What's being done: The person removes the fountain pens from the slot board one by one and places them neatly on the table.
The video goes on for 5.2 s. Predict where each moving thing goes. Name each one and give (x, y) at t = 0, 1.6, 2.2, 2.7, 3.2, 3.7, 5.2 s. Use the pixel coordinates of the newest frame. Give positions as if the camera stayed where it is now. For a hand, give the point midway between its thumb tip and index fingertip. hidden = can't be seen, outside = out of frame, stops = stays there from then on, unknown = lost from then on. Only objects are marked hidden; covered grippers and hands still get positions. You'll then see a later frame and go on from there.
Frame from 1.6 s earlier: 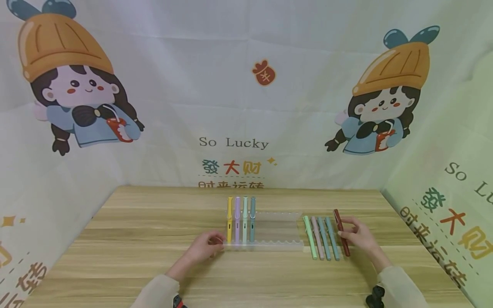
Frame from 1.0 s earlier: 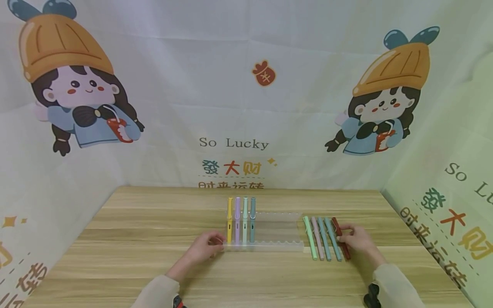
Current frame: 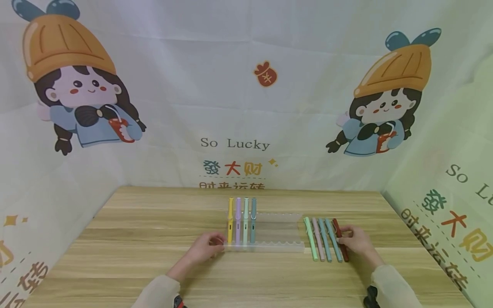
gray-blue fountain pen: (253, 221) (253, 221) (253, 221) (253, 221) (254, 221) (254, 220) (295, 217)
right hand: (328, 230) (270, 218) (257, 215) (250, 212) (247, 212) (248, 211) (287, 207)

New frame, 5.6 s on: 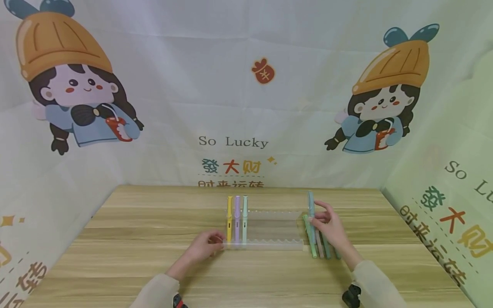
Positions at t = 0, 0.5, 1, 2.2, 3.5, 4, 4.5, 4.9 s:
gray-blue fountain pen: (312, 218) (331, 225) (346, 230) (348, 237) hidden (348, 237) stops
right hand: (302, 207) (318, 213) (333, 219) (335, 226) (321, 222) (302, 221) (282, 220) (266, 219)

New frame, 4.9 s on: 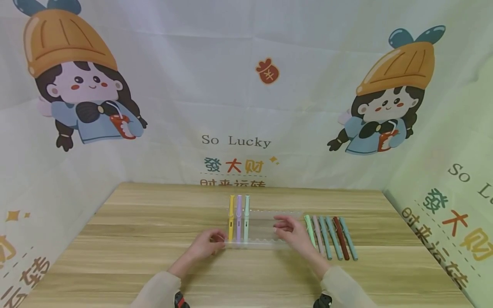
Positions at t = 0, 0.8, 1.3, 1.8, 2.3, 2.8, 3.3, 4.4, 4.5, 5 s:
pale mint fountain pen: (247, 218) (247, 218) (247, 218) (247, 217) (250, 213) (265, 217) (279, 218) (325, 219) (330, 221) (347, 227)
right hand: (268, 219) (250, 212) (243, 210) (242, 209) (246, 203) (258, 205) (272, 206) (314, 207) (317, 208) (332, 215)

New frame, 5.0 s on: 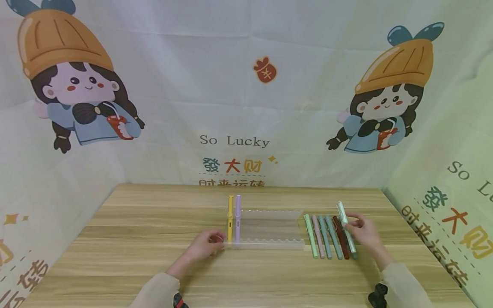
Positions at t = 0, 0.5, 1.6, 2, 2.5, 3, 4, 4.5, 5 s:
pale mint fountain pen: (347, 227) (357, 234) stops
right hand: (332, 214) (342, 221) (342, 226) (342, 225) (336, 222) (317, 219) (269, 214) (250, 212) (242, 210)

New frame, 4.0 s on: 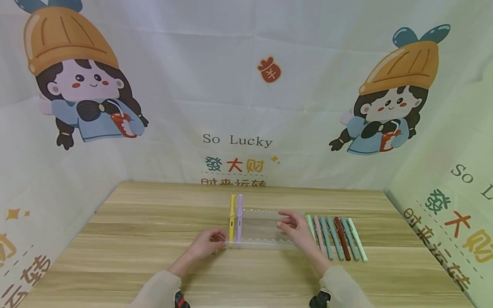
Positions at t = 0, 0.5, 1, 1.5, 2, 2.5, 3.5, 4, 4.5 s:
lavender fountain pen: (240, 217) (240, 217) (240, 217) (240, 217) (240, 218) (242, 212) (275, 219) (297, 221) (322, 226)
right hand: (271, 214) (252, 211) (244, 209) (238, 208) (236, 209) (239, 203) (268, 208) (289, 209) (312, 213)

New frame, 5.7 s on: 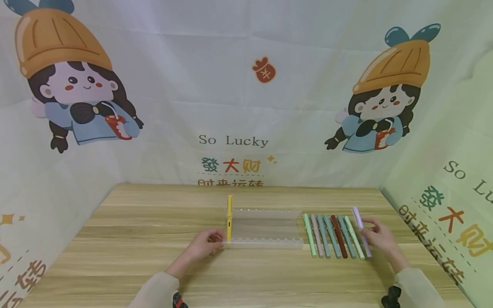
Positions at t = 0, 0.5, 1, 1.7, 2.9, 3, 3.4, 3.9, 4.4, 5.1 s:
right hand: (348, 221) (351, 225) (349, 226) (348, 222) (297, 216) (292, 216) (272, 211) (252, 209) (237, 208) (227, 207)

